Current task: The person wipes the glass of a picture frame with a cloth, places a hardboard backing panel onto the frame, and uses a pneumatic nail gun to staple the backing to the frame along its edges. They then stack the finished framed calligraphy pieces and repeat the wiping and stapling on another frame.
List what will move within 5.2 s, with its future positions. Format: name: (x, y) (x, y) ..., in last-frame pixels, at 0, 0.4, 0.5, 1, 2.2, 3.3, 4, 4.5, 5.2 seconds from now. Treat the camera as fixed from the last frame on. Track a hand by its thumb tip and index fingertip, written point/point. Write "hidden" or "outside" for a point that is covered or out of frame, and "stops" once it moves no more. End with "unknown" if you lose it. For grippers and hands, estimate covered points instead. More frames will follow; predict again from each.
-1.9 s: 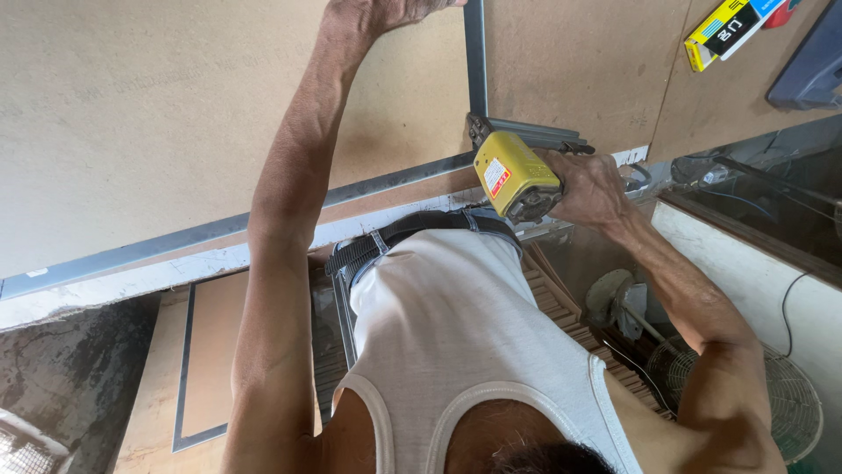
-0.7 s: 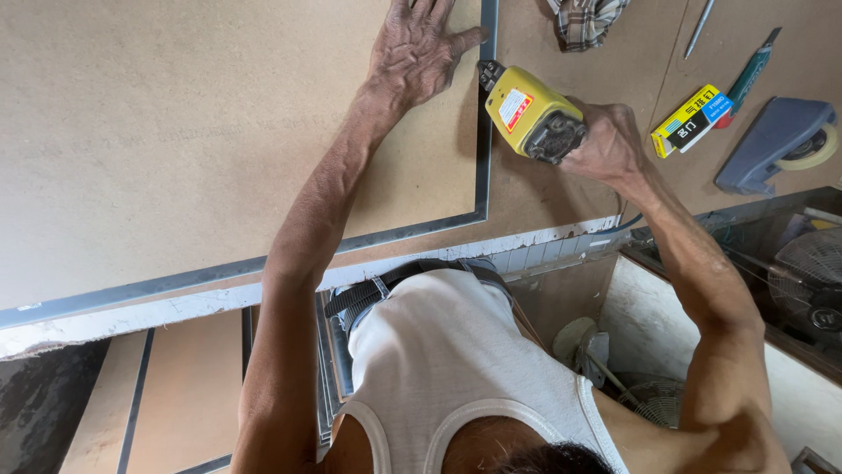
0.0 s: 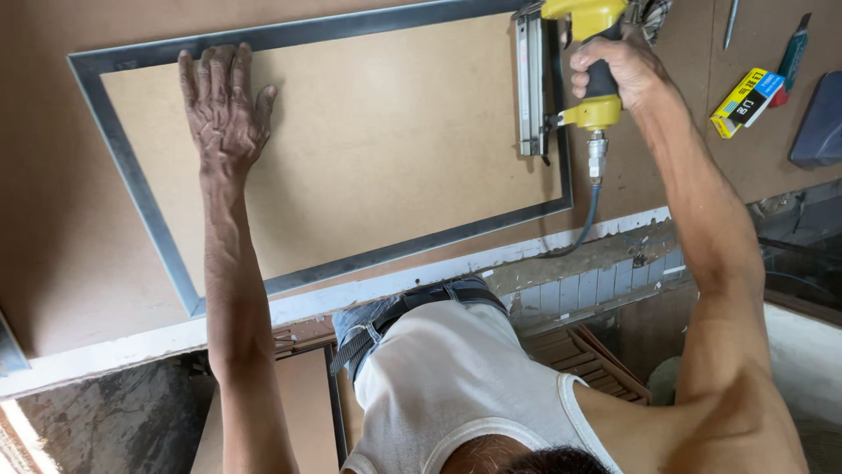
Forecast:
yellow pneumatic nail gun: (587, 46) (586, 51) (573, 49) (460, 57) (256, 65) (145, 100) (157, 193) (165, 224) (300, 259)
left hand: (272, 89)/(240, 49) (261, 102)/(229, 68) (261, 106)/(229, 69) (260, 125)/(208, 69) (258, 131)/(207, 56) (233, 166)/(181, 141) (245, 218)/(205, 197) (241, 231)/(212, 214) (277, 266)/(243, 232)
right hand: (582, 62)/(576, 44) (582, 65)/(577, 46) (570, 67)/(564, 46) (471, 85)/(459, 63) (296, 92)/(279, 69) (212, 122)/(195, 104) (227, 206)/(217, 189) (237, 232)/(228, 210) (347, 276)/(332, 253)

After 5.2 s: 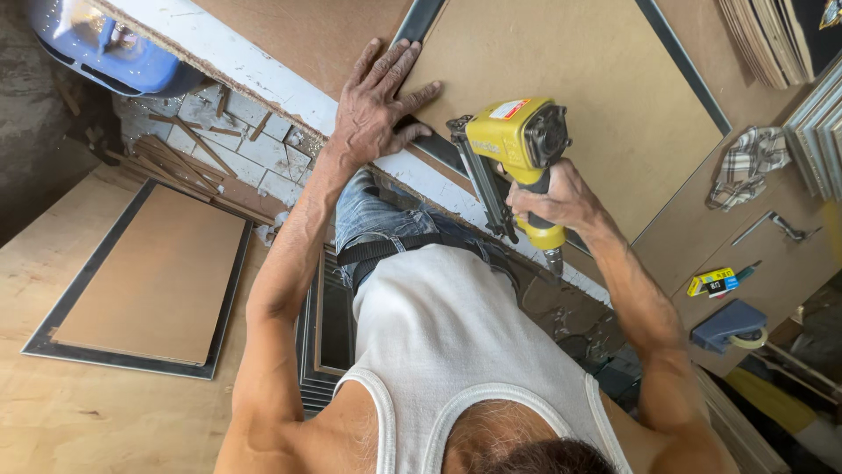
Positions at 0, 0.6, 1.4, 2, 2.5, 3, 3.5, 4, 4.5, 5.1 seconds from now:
yellow pneumatic nail gun: (520, 158) (519, 180) (568, 261) (588, 264) (639, 298) (646, 297) (690, 263) (695, 247) stops
white and gold framed calligraphy with hardboard backing: (559, 79) (559, 79) (559, 79) (559, 79) (559, 79) (559, 79) (559, 79) (589, 121) (691, 253) outside
left hand: (432, 136)/(437, 85) (423, 131)/(434, 88) (484, 206)/(539, 168) (482, 211)/(539, 167) (541, 233)/(587, 207) (549, 238)/(588, 214) (538, 147)/(542, 89) outside (467, 145)/(491, 116) (750, 157)/(729, 137)
right hand: (515, 198)/(505, 170) (508, 220)/(504, 194) (532, 289)/(534, 281) (549, 292)/(550, 272) (601, 318)/(601, 297) (608, 318)/(607, 302) (661, 269)/(668, 260) (658, 191)/(643, 190) (744, 336)/(725, 329) (660, 324)/(656, 324)

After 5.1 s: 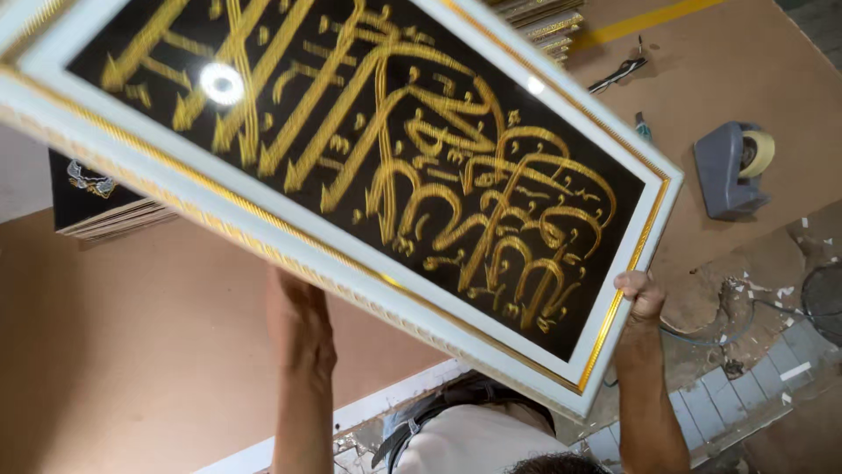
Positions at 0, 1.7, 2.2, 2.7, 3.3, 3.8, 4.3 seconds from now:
white and gold framed calligraphy with hardboard backing: (382, 158) outside outside (490, 3) (490, 3) hidden hidden
right hand: (626, 281)/(623, 285) outside unknown

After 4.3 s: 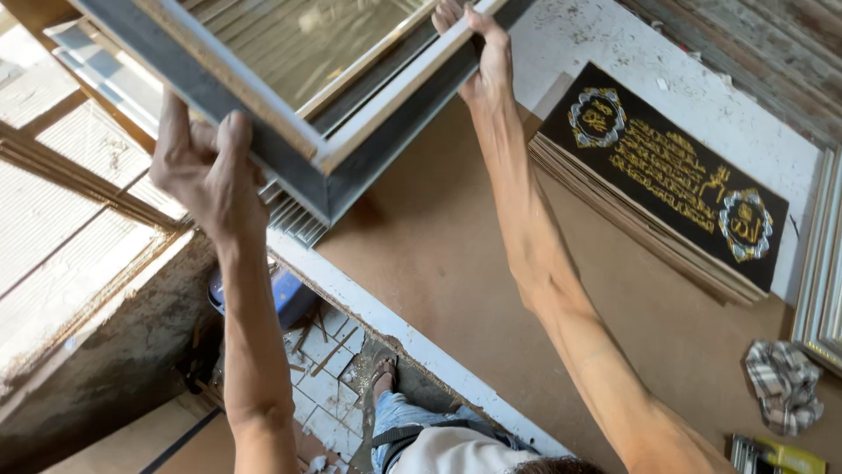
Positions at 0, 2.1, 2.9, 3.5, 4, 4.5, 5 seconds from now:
plaid cloth: (783, 386) (649, 389) (442, 279) (606, 454) (563, 438) (521, 307) (447, 301)
dark-backed picture frame with clear glass: (316, 59) (586, 333) stops
left hand: (238, 111)/(179, 65) (436, 239)/(443, 228) (440, 260)/(448, 238) (426, 238)/(431, 230) (423, 238)/(430, 229) (435, 239)/(444, 229) (443, 238)/(451, 228)
right hand: outside (610, 389)/(649, 378) (405, 309)/(443, 271) (578, 429)/(621, 451) (537, 417)/(583, 424) (515, 335)/(530, 287) (432, 315)/(459, 279)

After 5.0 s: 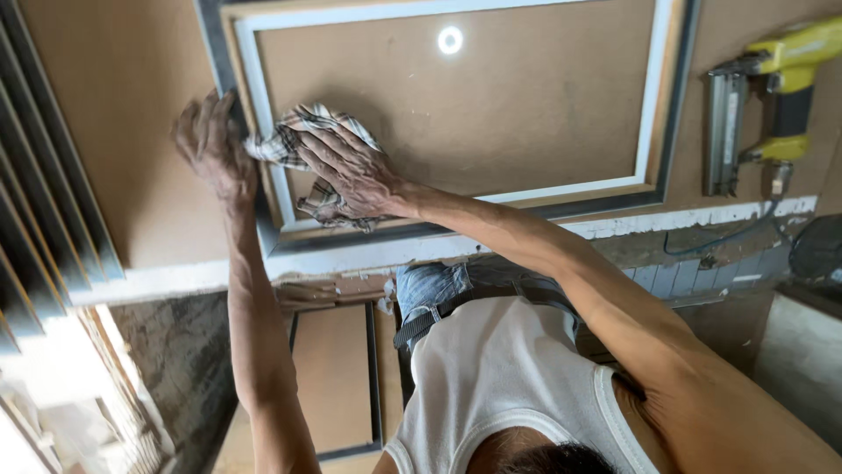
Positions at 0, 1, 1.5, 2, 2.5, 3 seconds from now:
plaid cloth: (320, 161) outside outside stops
hardboard panel with black and gold calligraphy face: hidden outside outside outside outside (444, 156)
left hand: (232, 108)/(227, 83) (170, 29)/(168, 27) outside outside (169, 53)/outside (242, 194)/(220, 158)
right hand: (313, 197)/(304, 130) outside outside outside outside (625, 171)/(664, 123)

